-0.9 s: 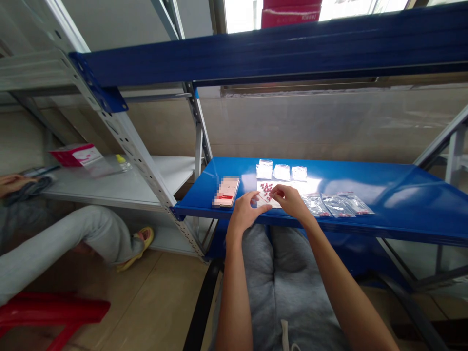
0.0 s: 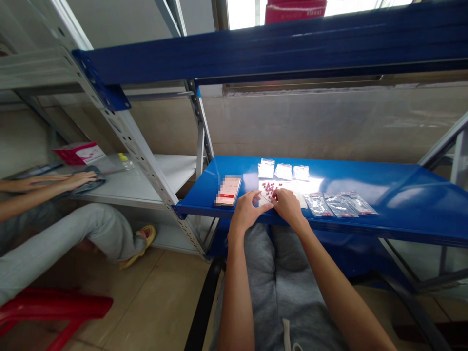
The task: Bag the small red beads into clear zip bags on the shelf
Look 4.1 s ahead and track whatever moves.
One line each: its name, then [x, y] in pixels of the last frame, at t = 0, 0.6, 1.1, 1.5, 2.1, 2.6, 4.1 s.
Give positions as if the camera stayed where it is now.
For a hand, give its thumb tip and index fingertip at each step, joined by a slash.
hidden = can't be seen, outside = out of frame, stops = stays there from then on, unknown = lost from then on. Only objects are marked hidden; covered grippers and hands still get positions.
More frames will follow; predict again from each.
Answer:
small clear zip bag: [264, 199] [264, 199] [265, 198] [275, 205] [277, 201] [280, 203] [321, 196]
left hand: [272, 205]/[263, 193] [274, 204]/[265, 191] [276, 206]/[266, 190] [269, 192]/[269, 194] [270, 190]/[270, 193] [274, 194]/[272, 194] [314, 184]/[314, 184]
right hand: [273, 198]/[272, 199] [271, 193]/[268, 199] [272, 201]/[271, 205] [282, 195]/[280, 194] [284, 191]/[286, 185] [283, 193]/[284, 198] [324, 196]/[319, 189]

